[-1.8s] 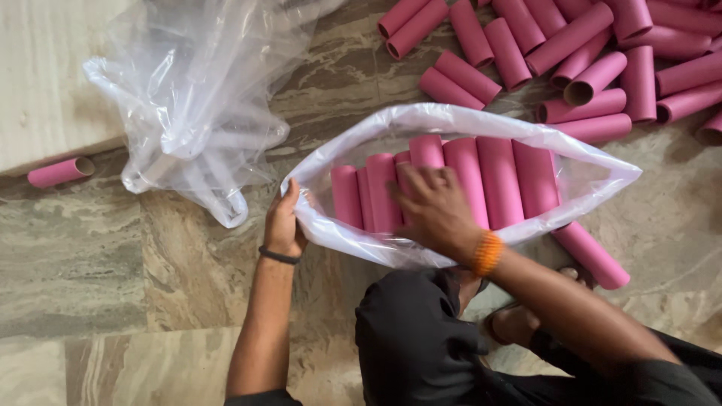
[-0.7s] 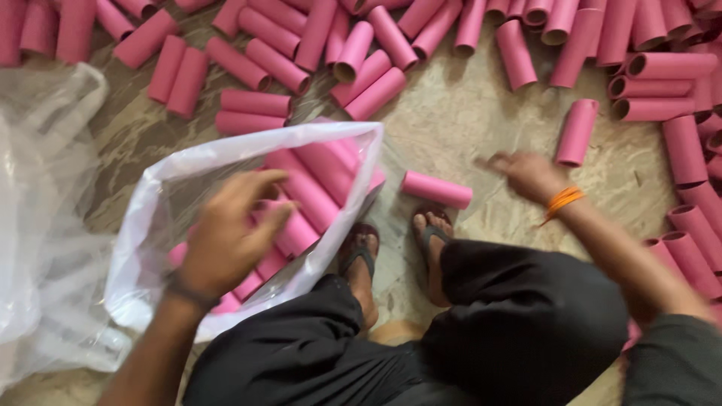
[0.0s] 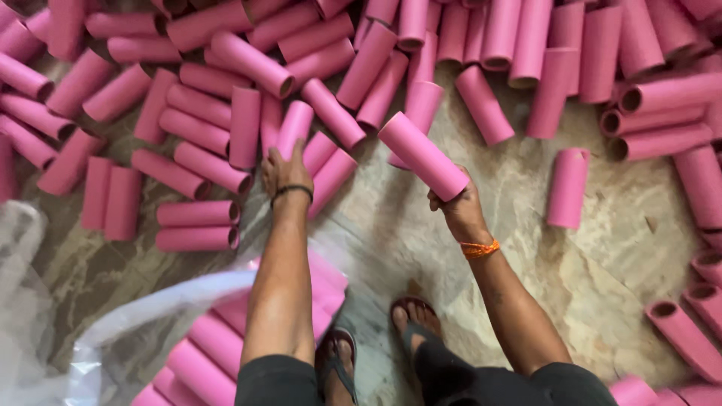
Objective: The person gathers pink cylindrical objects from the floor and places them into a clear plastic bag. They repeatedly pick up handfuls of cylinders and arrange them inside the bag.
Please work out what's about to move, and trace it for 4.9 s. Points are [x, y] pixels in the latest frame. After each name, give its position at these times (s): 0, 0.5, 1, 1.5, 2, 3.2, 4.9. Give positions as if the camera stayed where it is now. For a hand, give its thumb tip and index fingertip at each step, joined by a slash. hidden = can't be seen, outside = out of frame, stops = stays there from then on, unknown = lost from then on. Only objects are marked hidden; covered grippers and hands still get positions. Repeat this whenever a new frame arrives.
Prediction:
bunch of pink cardboard tubes: [293, 130] [313, 168] [338, 199] [346, 193] [309, 110] [355, 124] outside
bunch of pink cardboard tubes: [423, 156] [441, 95] [430, 124] [430, 94] [456, 98] [549, 17] hidden
left hand: [295, 164]/[298, 137] [303, 200]/[294, 194] [324, 227]/[314, 222] [331, 213]/[335, 204] [311, 147]/[310, 139] [341, 157]/[332, 149] outside
right hand: [442, 189]/[441, 175] [454, 122]/[453, 110] [448, 144]/[436, 138] [443, 117]/[424, 108] [472, 126]/[461, 115] [527, 82]/[553, 59] unknown

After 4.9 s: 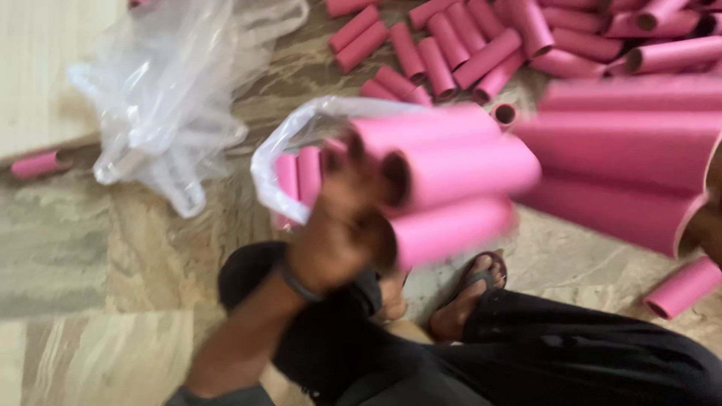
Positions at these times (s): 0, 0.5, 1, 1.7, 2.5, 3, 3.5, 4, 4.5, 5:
clear plastic bag with rolled rim: [310, 164] [310, 164] [310, 164] [390, 152] [392, 151] [380, 151] [360, 145] [358, 153] [356, 147] [358, 146]
bunch of pink cardboard tubes: [440, 180] [310, 139] [313, 151] stops
bunch of pink cardboard tubes: hidden [392, 131] [383, 132] [383, 132] [383, 132] [383, 132] [383, 132] [408, 133] [418, 140] [409, 135]
left hand: [376, 219]/[397, 193] [332, 183]/[330, 172] [251, 118]/[250, 124] [284, 124]/[276, 125] [213, 179]/[217, 171] [184, 163]/[191, 154] [332, 168]/[338, 139] [444, 193]/[453, 167] [400, 193]/[409, 161] [401, 184]/[413, 170]

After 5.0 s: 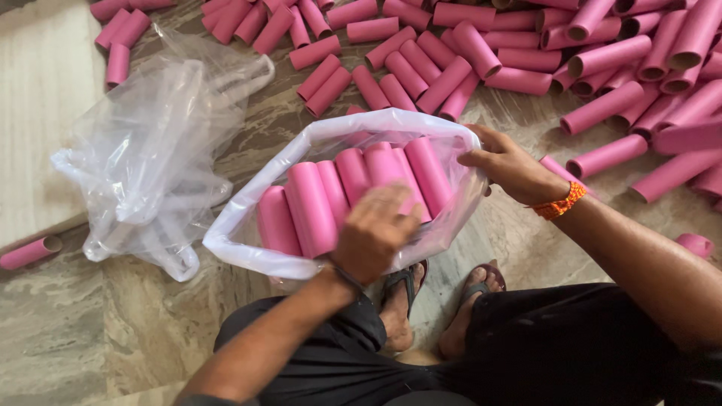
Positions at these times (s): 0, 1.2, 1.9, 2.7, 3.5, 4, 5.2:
clear plastic bag with rolled rim: [347, 194] [358, 190] [343, 195] [337, 193] [339, 191] [345, 187] [326, 199]
left hand: [401, 219]/[410, 204] [235, 223]/[231, 212] [223, 221]/[218, 209] [222, 216]/[217, 205] [229, 215]/[221, 203] [229, 215]/[223, 203] [205, 219]/[201, 208]
right hand: [461, 159]/[451, 136] [275, 263]/[251, 246] [275, 253]/[258, 236] [264, 247]/[248, 231] [281, 257]/[254, 234] [275, 248]/[262, 237] [445, 125]/[443, 119]

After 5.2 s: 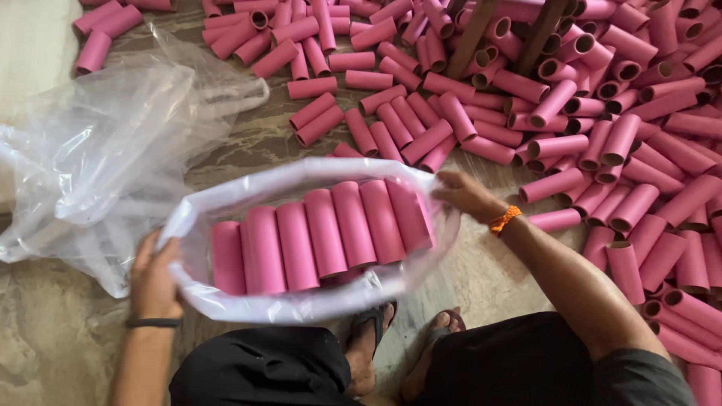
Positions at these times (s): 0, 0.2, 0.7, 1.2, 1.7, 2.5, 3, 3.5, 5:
clear plastic bag with rolled rim: [310, 239] [310, 227] [315, 246] [311, 248] [308, 251] [478, 226] stops
bunch of pink cardboard tubes: hidden hidden hidden hidden hidden hidden [540, 261] [540, 261] [518, 261]
bunch of pink cardboard tubes: hidden hidden hidden hidden hidden [477, 274] [489, 265] [577, 342] [638, 290]
left hand: [170, 242]/[167, 228] [144, 246]/[140, 236] [182, 235]/[185, 236] [186, 245]/[194, 242] [187, 246]/[188, 239] [183, 278]/[151, 237] [474, 296]/[475, 261] [516, 293]/[509, 267] [496, 258]/[496, 256]
right hand: [437, 187]/[434, 180] [453, 154]/[456, 143] [435, 190]/[430, 188] [431, 194]/[427, 189] [426, 193]/[422, 191] [459, 195]/[460, 181] [475, 292]/[482, 275] [558, 365]/[561, 364] [630, 312]/[617, 300]

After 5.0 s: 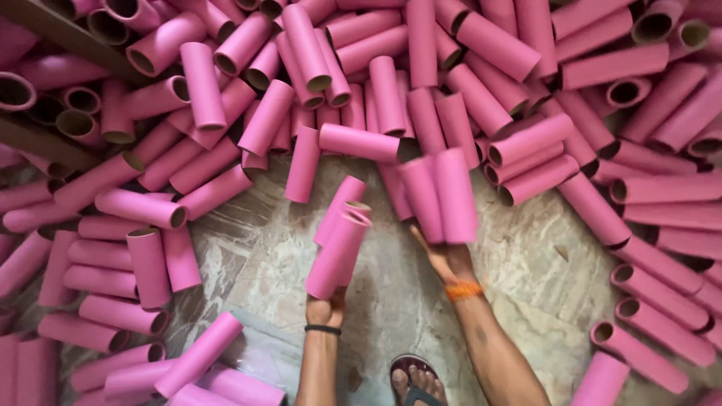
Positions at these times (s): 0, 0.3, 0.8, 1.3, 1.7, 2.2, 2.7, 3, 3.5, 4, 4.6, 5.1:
clear plastic bag with rolled rim: [231, 381] [231, 381] [231, 381] [231, 381] [231, 381] [231, 381] [231, 381] [231, 381] [231, 381] [231, 381] outside outside
bunch of pink cardboard tubes: [338, 250] [351, 208] [278, 180] [306, 236] [346, 107] [334, 268] [351, 339] outside outside outside stops
bunch of pink cardboard tubes: [438, 197] [437, 187] [349, 111] [446, 217] [452, 228] [452, 229] [415, 283] [375, 361] outside outside stops
left hand: [322, 268]/[323, 257] [338, 236]/[341, 229] [264, 208]/[266, 201] [300, 260]/[303, 250] [329, 143]/[325, 136] [333, 291]/[339, 278] [365, 344]/[370, 339] outside outside outside outside outside
right hand: [453, 215]/[439, 201] [462, 205]/[452, 193] [372, 157]/[368, 141] [483, 232]/[477, 214] [450, 257]/[439, 236] [444, 253]/[434, 238] [415, 303]/[401, 295] [411, 390]/[375, 374] outside outside outside outside

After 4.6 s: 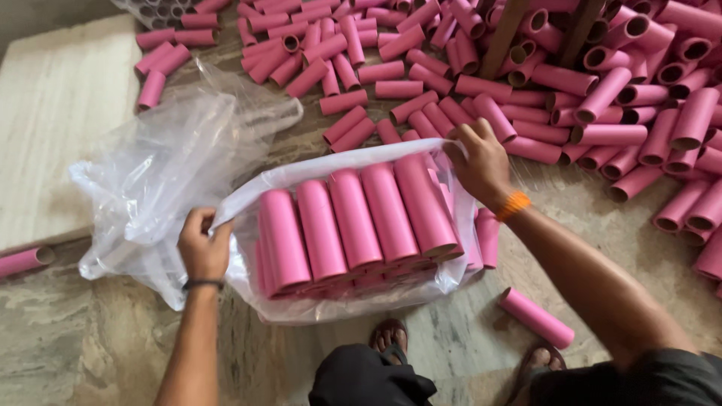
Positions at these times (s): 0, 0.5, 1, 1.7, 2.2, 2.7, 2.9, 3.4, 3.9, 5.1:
bunch of pink cardboard tubes: [305, 237] [305, 237] [305, 237] [305, 237] [305, 237] [305, 237] [305, 237] [311, 235] [320, 241] [305, 239]
bunch of pink cardboard tubes: [400, 212] [400, 212] [400, 212] [419, 207] [421, 202] [435, 210] [432, 209] [412, 223] stops
left hand: [233, 224]/[224, 219] [198, 280]/[199, 268] [214, 280]/[213, 265] [449, 242]/[451, 202] [480, 219]/[483, 203] [245, 303]/[213, 280] [208, 296]/[208, 286] [203, 267]/[189, 248] [211, 266]/[215, 244] [202, 263]/[203, 231]
right hand: [449, 149]/[455, 143] [512, 176]/[501, 160] [512, 156]/[504, 140] [504, 195]/[503, 148] [498, 195]/[493, 150] [402, 275]/[376, 237] [408, 273]/[391, 239] [332, 295]/[315, 256] [346, 284]/[328, 243] [273, 286]/[266, 269]

